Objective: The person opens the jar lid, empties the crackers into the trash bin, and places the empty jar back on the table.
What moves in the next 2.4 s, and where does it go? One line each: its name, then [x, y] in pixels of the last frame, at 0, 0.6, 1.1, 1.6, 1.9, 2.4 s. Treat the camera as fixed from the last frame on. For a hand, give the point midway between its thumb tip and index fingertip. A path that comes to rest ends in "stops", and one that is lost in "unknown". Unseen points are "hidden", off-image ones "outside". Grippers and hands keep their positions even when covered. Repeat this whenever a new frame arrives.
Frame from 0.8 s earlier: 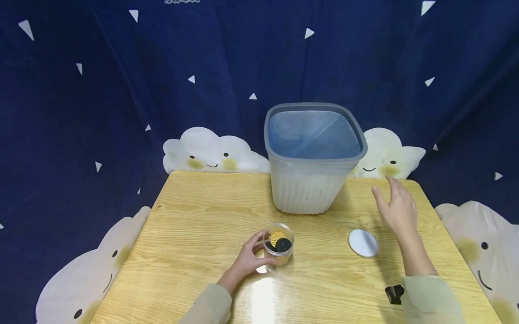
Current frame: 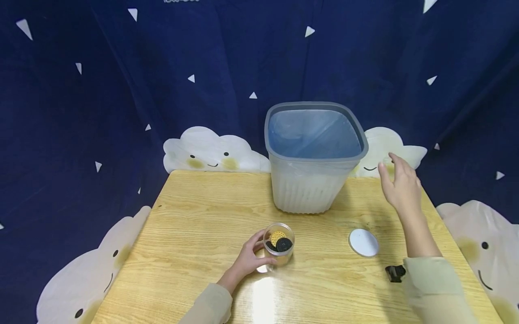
right hand: [388, 158] [385, 147] [385, 139] [380, 127] [375, 122] [367, 119]

